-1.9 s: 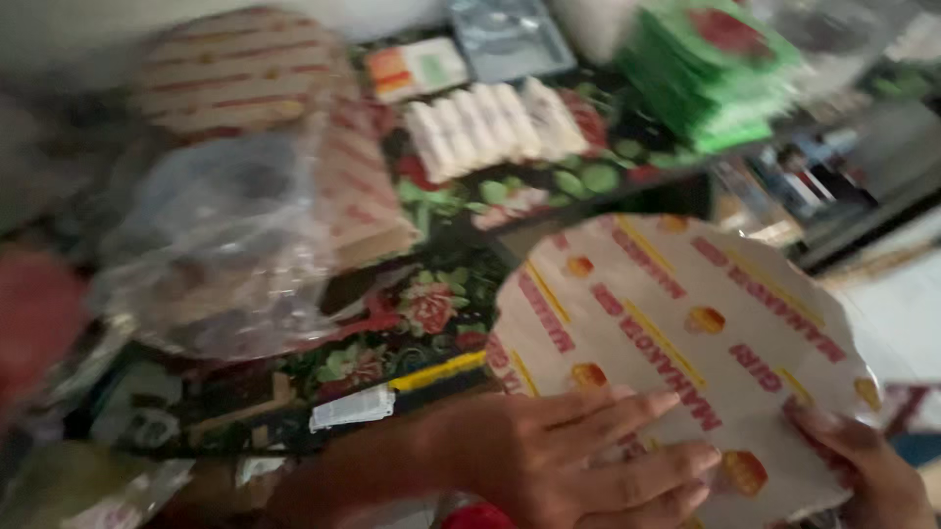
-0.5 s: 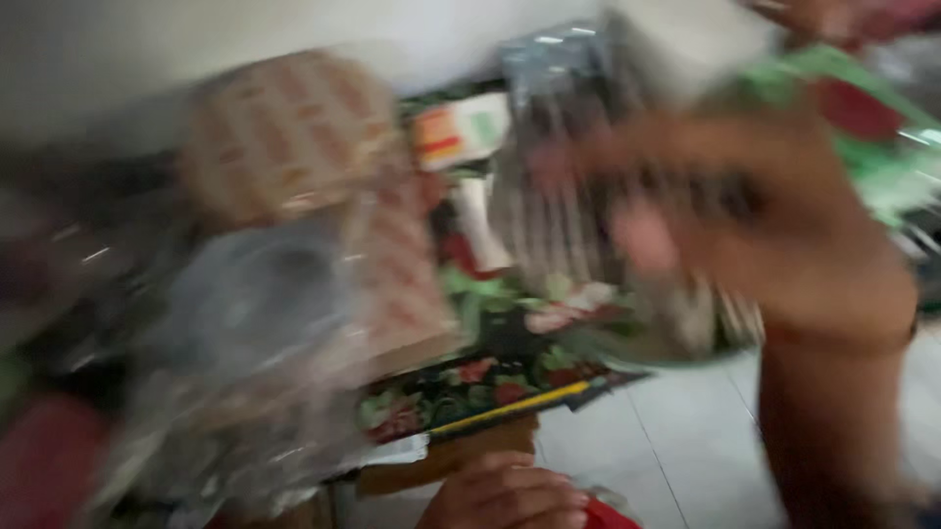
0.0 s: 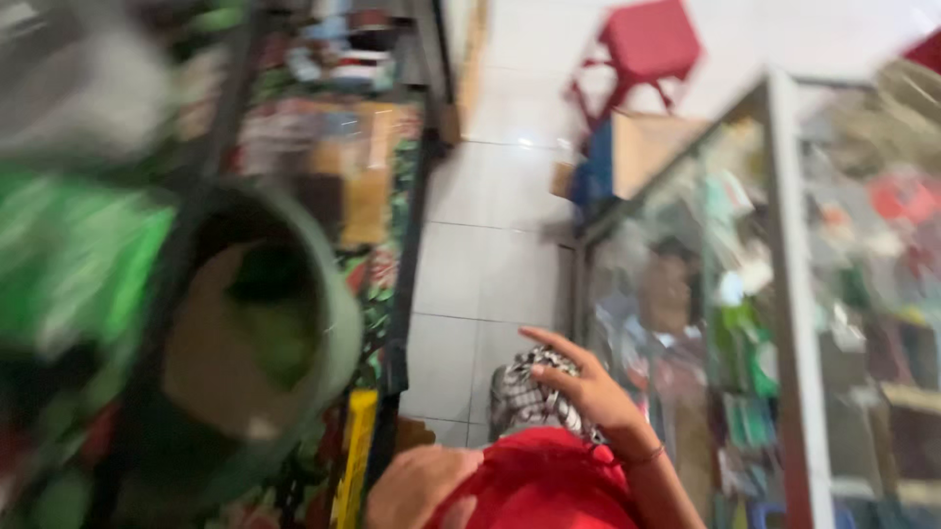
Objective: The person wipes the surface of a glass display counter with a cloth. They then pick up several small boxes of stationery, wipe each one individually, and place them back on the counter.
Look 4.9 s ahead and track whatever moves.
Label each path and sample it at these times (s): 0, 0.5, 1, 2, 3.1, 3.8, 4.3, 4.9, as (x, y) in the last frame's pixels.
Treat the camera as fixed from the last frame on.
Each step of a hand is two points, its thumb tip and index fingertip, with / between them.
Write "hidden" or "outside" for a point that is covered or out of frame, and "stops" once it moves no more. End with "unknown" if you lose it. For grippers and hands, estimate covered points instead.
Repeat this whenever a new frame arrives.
black and white checkered cloth: (541, 388) (676, 354) (674, 235) (696, 263) (685, 224) (690, 236) (664, 184) (689, 195)
left hand: (471, 493)/(468, 460) (637, 281)/(648, 264) (662, 170)/(657, 185) (696, 202)/(683, 231) (654, 186)/(646, 201) (663, 189)/(657, 207) (662, 206)/(645, 213) (673, 258)/(668, 239)
right hand: (535, 370)/(523, 334) (693, 337)/(682, 316) (709, 224)/(686, 218) (734, 268)/(722, 244) (711, 212)/(695, 203) (717, 228)/(703, 219) (655, 188)/(676, 169) (651, 205)/(676, 170)

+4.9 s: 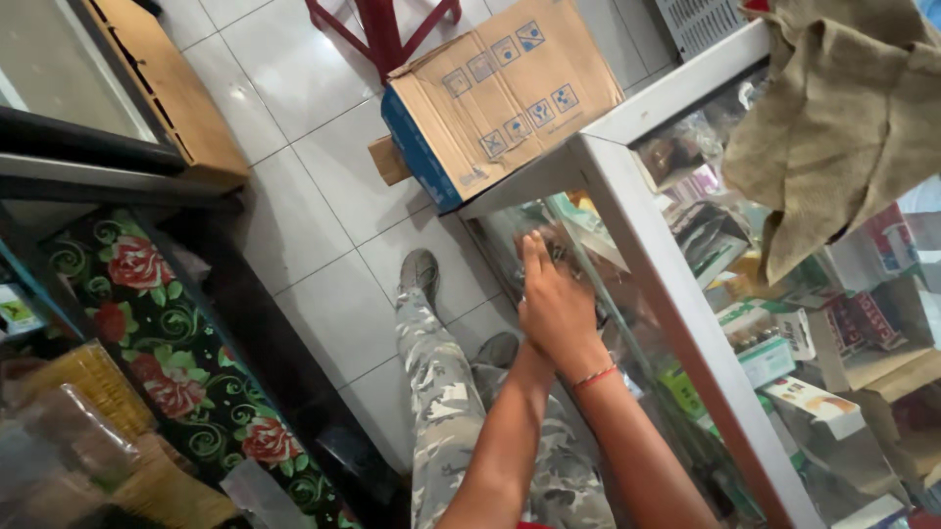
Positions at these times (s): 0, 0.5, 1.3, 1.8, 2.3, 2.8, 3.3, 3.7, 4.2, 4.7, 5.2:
black and white checkered cloth: (566, 264) (522, 286) (573, 283) (576, 285) (568, 277) (568, 288) (558, 318) (548, 349) (538, 307) (515, 295) (518, 320)
left hand: (575, 283)/(555, 253) (573, 280)/(555, 246) (514, 228)/(491, 207) (524, 237)/(515, 202) (519, 236)/(513, 207) (520, 234)/(512, 205) (437, 294)/(443, 280) (545, 355)/(547, 325) (547, 235)/(569, 255) (535, 226)/(554, 269) (548, 268)/(563, 312)
right hand: (527, 299)/(531, 234) (524, 301)/(539, 234) (519, 249)/(526, 204) (512, 255)/(524, 200) (512, 254)/(514, 203) (515, 262)/(517, 231) (516, 305)/(526, 265) (644, 429)/(619, 385) (708, 473)/(718, 430) (681, 424)/(690, 412) (670, 408)/(674, 387)

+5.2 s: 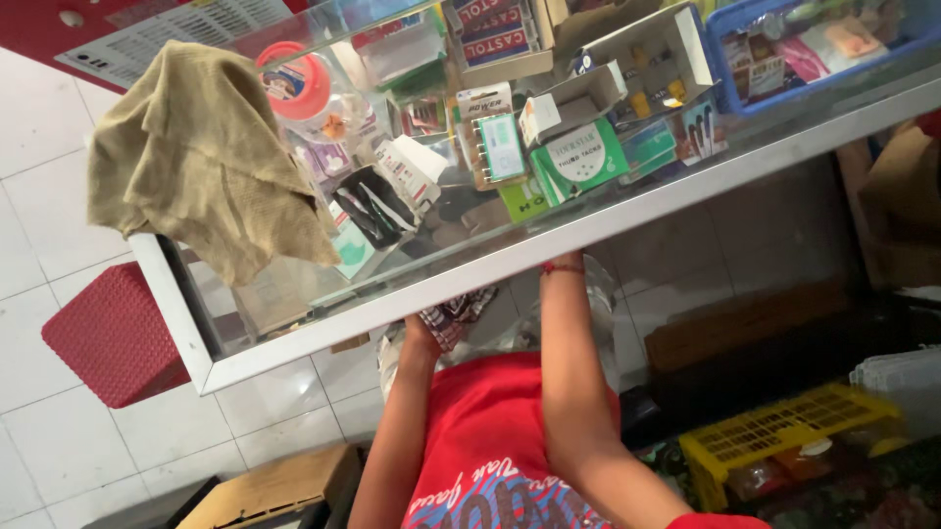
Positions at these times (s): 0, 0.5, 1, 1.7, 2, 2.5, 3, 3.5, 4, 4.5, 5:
black and white checkered cloth: (456, 314) (455, 312) (525, 283) (557, 281) (588, 265) (621, 244) (444, 303) (441, 312) (431, 311) (437, 316) (436, 305)
left hand: (416, 278)/(458, 270) (432, 273)/(465, 263) (502, 248)/(528, 238) (536, 237)/(570, 228) (574, 221)/(600, 211) (598, 204)/(631, 191) (428, 287)/(389, 296) (402, 290)/(372, 290) (398, 288)/(376, 287) (406, 280)/(402, 282) (417, 291)/(372, 292)
right hand: (576, 181)/(562, 165) (648, 171)/(625, 162) (658, 159)/(632, 158) (659, 158)/(630, 158) (659, 147)/(628, 148) (667, 136)/(636, 137) (656, 150)/(621, 154) (658, 151)/(623, 152) (653, 150)/(619, 152) (646, 156)/(622, 161) (653, 175)/(636, 184)

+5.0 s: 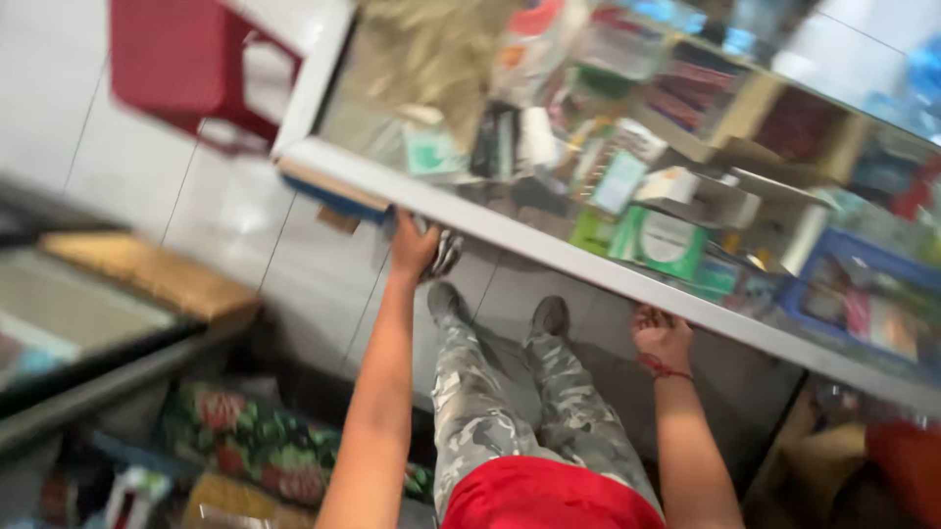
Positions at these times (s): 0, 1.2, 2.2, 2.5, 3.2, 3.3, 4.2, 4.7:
black and white checkered cloth: (438, 250) outside outside stops
sliding glass counter door: hidden outside outside outside (897, 430) (880, 421) (750, 376) hidden
left hand: (439, 226)/(405, 196) outside outside outside (882, 420)/(888, 418) (862, 418)/(866, 414) (767, 397)/(779, 377) (897, 483)/(870, 444)
right hand: (677, 300)/(660, 296) (801, 522)/(795, 511) outside outside (895, 426)/(900, 422) (886, 423)/(890, 418) (768, 392)/(767, 374) outside

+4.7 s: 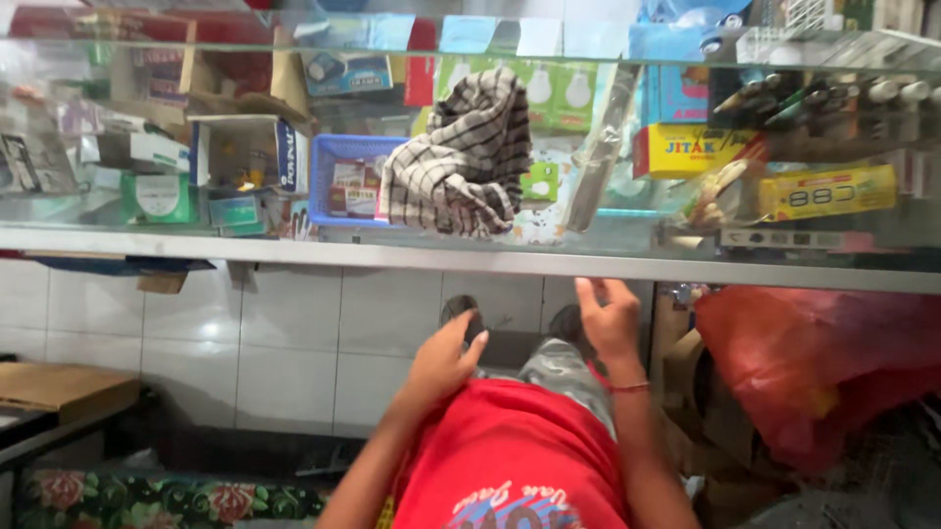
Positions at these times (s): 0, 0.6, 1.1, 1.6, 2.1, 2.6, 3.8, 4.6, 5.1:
yellow C88 stationery box: (826, 193) (826, 193) (832, 192) (840, 211) (828, 319) (786, 364) (670, 227) (660, 201) (675, 184)
left hand: (485, 337)/(475, 312) (715, 348)/(701, 314) (698, 397)/(666, 356) (740, 386)/(706, 351) (798, 333)/(775, 308) (760, 370)/(751, 351) (636, 208)/(629, 182) (619, 191)/(596, 163) (686, 206)/(652, 126)
right hand: (582, 283)/(589, 274) (761, 238)/(884, 204) (766, 223)/(888, 172) (777, 235)/(890, 196) (778, 350)/(901, 318) (886, 373)/(897, 348) (782, 229)/(777, 213) (785, 242)/(766, 177) (834, 271)/(852, 207)

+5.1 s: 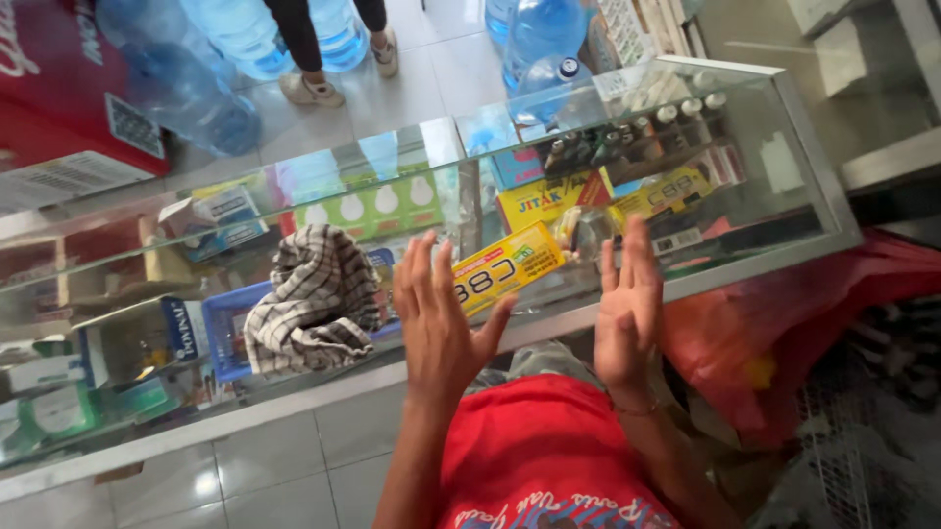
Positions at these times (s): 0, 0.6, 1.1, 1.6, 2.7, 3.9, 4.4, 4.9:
purple and white pencil box: (665, 242) (665, 242) (665, 242) (661, 242) (696, 329) (638, 218) (629, 218) (629, 218)
left hand: (505, 287)/(442, 239) (513, 305)/(467, 253) (652, 358)/(629, 319) (637, 299)/(603, 261) (684, 397)/(632, 329) (516, 284)/(489, 246) (517, 290)/(490, 251) (677, 370)/(659, 324)
right hand: (624, 316)/(629, 250) (654, 281)/(703, 249) (673, 258)/(711, 233) (686, 243)/(685, 236) (740, 346)/(740, 340) (650, 280)/(642, 227) (733, 309)/(728, 308) (674, 263)/(696, 234)

